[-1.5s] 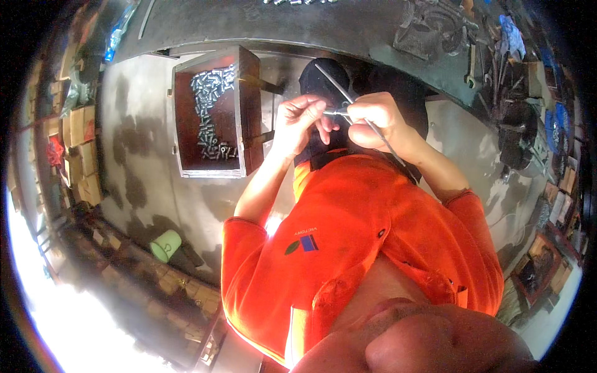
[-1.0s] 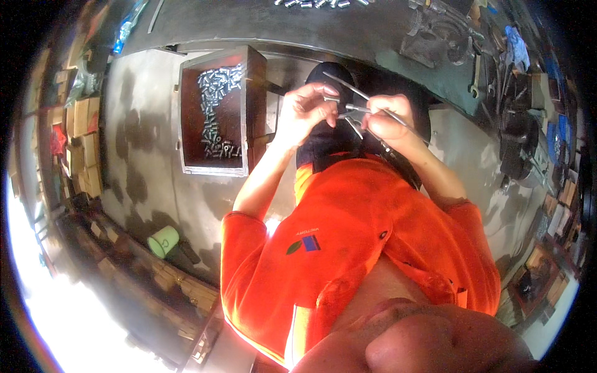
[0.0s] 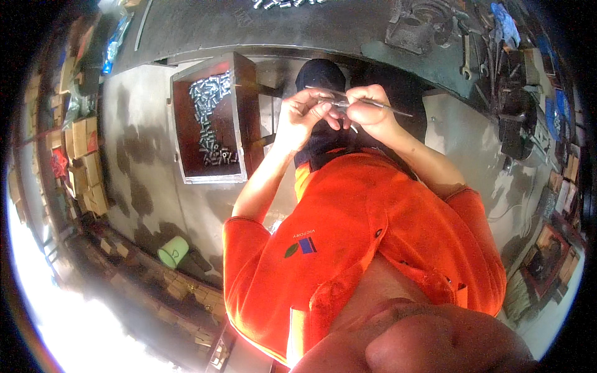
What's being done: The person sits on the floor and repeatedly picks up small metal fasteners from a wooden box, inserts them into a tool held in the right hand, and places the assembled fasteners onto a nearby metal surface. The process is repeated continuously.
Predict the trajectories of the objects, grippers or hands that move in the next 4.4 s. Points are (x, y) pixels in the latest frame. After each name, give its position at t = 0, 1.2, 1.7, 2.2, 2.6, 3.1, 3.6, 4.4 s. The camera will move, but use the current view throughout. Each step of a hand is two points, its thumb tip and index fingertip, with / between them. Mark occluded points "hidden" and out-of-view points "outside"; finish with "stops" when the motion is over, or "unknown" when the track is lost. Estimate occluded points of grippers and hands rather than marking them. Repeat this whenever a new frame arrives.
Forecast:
long thin metal file: (360, 100) (367, 96) (366, 122) (373, 95) (377, 85) (363, 82) (365, 86) (362, 91)
short metal plug gauge: (346, 105) (347, 101) (351, 131) (359, 103) (361, 92) (355, 86) (360, 93) (358, 99)
small silver fastener: (326, 103) (324, 99) (299, 93) (304, 70) outside hidden hidden hidden
left hand: (329, 104)/(334, 98) (328, 103)/(329, 93) (303, 99)/(301, 89) (306, 74)/(303, 65) outside (337, 83)/(346, 90) (216, 99)/(214, 96) (210, 105)/(204, 104)
right hand: (347, 110)/(350, 120) (356, 108)/(367, 115) (361, 139)/(376, 138) (369, 111)/(379, 116) (368, 101)/(385, 106) (358, 94)/(369, 98) (371, 97)/(381, 102) (366, 102)/(379, 107)

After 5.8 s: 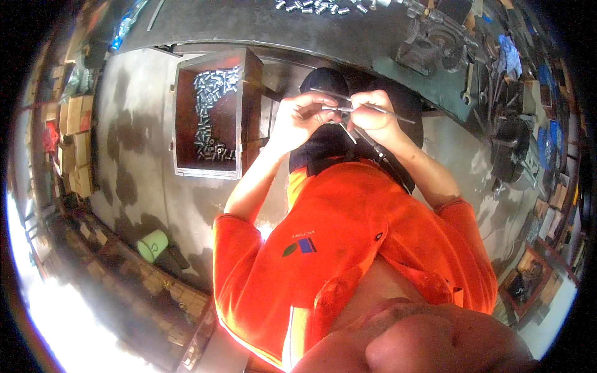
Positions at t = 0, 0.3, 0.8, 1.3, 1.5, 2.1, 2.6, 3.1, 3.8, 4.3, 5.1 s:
long thin metal file: (364, 104) (377, 101) (378, 106) (369, 126) (365, 123) (387, 87) (382, 92) (373, 89) (374, 95) (368, 101) (360, 114)
short metal plug gauge: (348, 110) (364, 109) (362, 112) (353, 136) (345, 131) (381, 101) (372, 95) (369, 96) (365, 101) (355, 108) (344, 115)
small silver fastener: (328, 108) (303, 92) (305, 87) (305, 96) (310, 96) outside hidden hidden hidden hidden hidden
small silver fastener: hidden hidden hidden hidden hidden hidden hidden hidden hidden (267, 86) (328, 114)
left hand: (331, 111)/(333, 101) (290, 91)/(306, 87) (292, 86)/(307, 85) (307, 97)/(306, 88) (314, 100)/(314, 91) outside (344, 80)/(362, 90) (262, 97)/(259, 88) (214, 133)/(212, 133) (260, 92)/(265, 81) (327, 119)/(331, 107)
right hand: (351, 115)/(360, 122) (369, 115)/(386, 122) (371, 122)/(383, 127) (363, 144)/(378, 144) (354, 137)/(369, 139) (385, 105)/(400, 117) (377, 99)/(390, 107) (383, 103)/(393, 109) (379, 108)/(389, 114) (361, 114)/(379, 120) (348, 125)/(364, 123)

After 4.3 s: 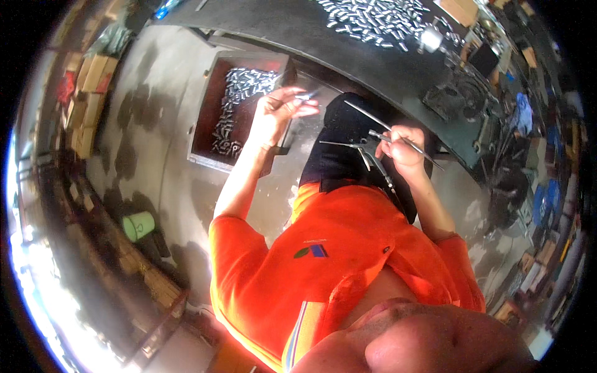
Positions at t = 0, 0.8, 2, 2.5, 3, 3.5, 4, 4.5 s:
long thin metal file: (395, 132) (385, 143) (389, 149) (402, 131) (391, 139) (386, 138) (381, 141) (379, 144)
short metal plug gauge: (382, 136) (371, 140) (370, 153) (391, 138) (378, 144) (373, 144) (365, 146) (365, 143)
small silver fastener: (306, 96) (356, 136) (342, 119) (365, 40) hidden hidden hidden hidden
small silver fastener: hidden hidden hidden hidden hidden hidden (305, 120) (350, 139)
left hand: (299, 100)/(305, 91) (354, 140)/(360, 130) (343, 126)/(346, 115) (366, 45)/(365, 35) (245, 102)/(240, 100) (245, 144)/(239, 135) (298, 112)/(308, 121) (350, 132)/(352, 137)
right hand: (385, 143)/(400, 152) (373, 150)/(387, 151) (378, 159)/(386, 167) (393, 144)/(406, 153) (385, 152)/(400, 158) (381, 152)/(395, 158) (371, 155)/(382, 157) (365, 153)/(382, 154)

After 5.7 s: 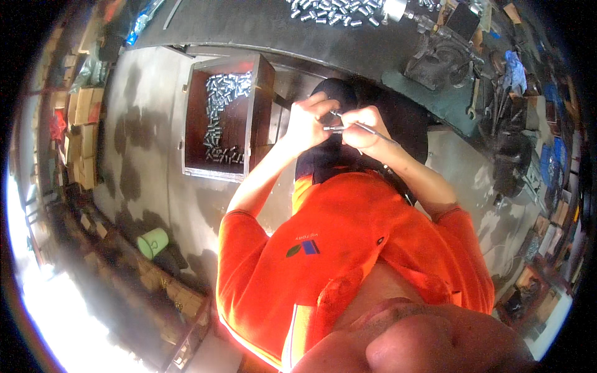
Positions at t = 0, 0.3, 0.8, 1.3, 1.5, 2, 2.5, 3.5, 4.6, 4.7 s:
long thin metal file: (367, 128) (395, 107) (375, 121) (364, 123) (369, 126) (369, 131) (362, 130) (363, 137) (366, 121) (367, 122)
short metal plug gauge: (339, 129) (380, 113) (363, 129) (351, 130) (354, 133) (350, 133) (347, 131) (337, 136) (354, 131) (353, 131)
small silver fastener: (333, 113) (328, 32) hidden hidden hidden hidden hidden hidden hidden hidden
small silver fastener: hidden hidden hidden hidden hidden (327, 131) (331, 127) (331, 119) hidden hidden
left hand: (331, 117)/(334, 105) (329, 35)/(326, 23) (240, 81)/(236, 76) (234, 146)/(232, 142) (239, 131)/(236, 129) (316, 118)/(328, 133) (334, 133)/(332, 122) (329, 122)/(333, 112) (231, 149)/(228, 146) (233, 150)/(231, 146)
right hand: (347, 132)/(358, 136) (383, 122)/(393, 130) (371, 137)/(386, 140) (363, 141)/(377, 141) (364, 143)/(379, 143) (359, 144)/(375, 143) (349, 142)/(360, 142) (347, 141)/(358, 142) (366, 140)/(381, 140) (366, 140)/(380, 140)

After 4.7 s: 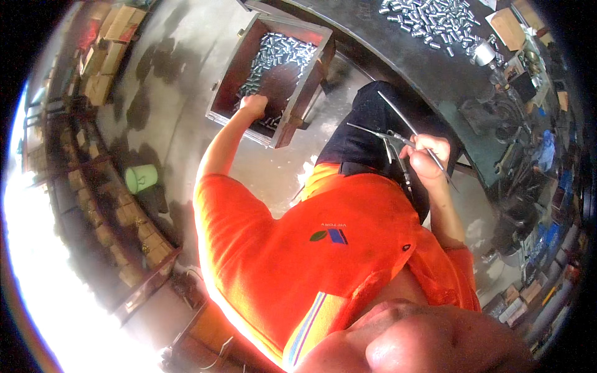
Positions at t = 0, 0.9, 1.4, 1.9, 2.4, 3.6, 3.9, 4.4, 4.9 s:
long thin metal file: (419, 137) (417, 147) (409, 151) (410, 146) (414, 172) (428, 150) (421, 147) (419, 149) (419, 152)
short metal plug gauge: (403, 140) (400, 142) (395, 142) (396, 143) (396, 172) (414, 153) (407, 150) (404, 150) (402, 149)
small silver fastener: hidden (380, 135) (381, 134) (388, 133) (361, 112) hidden hidden hidden hidden
left hand: (261, 111)/(260, 107) (372, 122)/(379, 137) (380, 131)/(384, 132) (390, 140)/(393, 132) (361, 117)/(366, 107) (330, 24)/(318, 39) (260, 100)/(256, 92) (256, 111)/(255, 104) (283, 81)/(284, 77)
right hand: (412, 153)/(423, 159) (403, 156)/(416, 161) (395, 156)/(403, 160) (395, 149)/(400, 156) (405, 187)/(421, 187) (420, 168)/(429, 172) (413, 163)/(423, 167) (408, 162)/(418, 167) (405, 161)/(419, 166)

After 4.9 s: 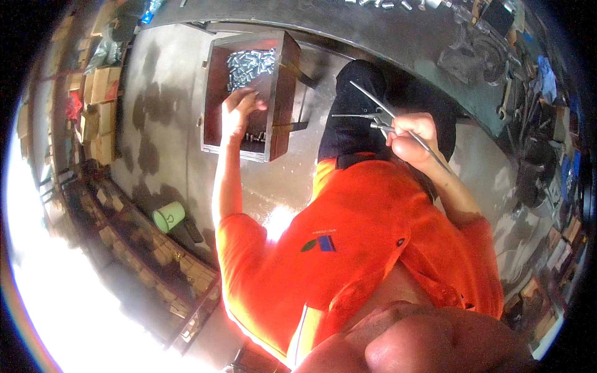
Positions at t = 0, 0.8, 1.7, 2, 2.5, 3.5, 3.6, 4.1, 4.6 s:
long thin metal file: (404, 125) (391, 126) (400, 142) (401, 122) (420, 119) (405, 116) (404, 118) (407, 122) (401, 121)
short metal plug gauge: (385, 128) (373, 126) (378, 146) (377, 122) (403, 122) (390, 122) (389, 124) (392, 126) (385, 125)
small silver fastener: hidden (359, 122) (346, 105) (357, 92) hidden hidden hidden hidden hidden
left hand: (256, 98)/(257, 93) (358, 123)/(362, 119) (346, 111)/(350, 100) (356, 99)/(360, 88) (302, 1)/outside (243, 105)/(239, 101) (244, 104)/(239, 101) (250, 108)/(244, 108) (253, 89)/(253, 84)
right hand: (392, 140)/(409, 140) (380, 137)/(393, 139) (388, 156)/(403, 155) (387, 128)/(398, 132) (410, 136)/(423, 139) (397, 134)/(413, 136) (396, 136)/(412, 137) (398, 139)/(411, 139) (394, 138)/(407, 138)

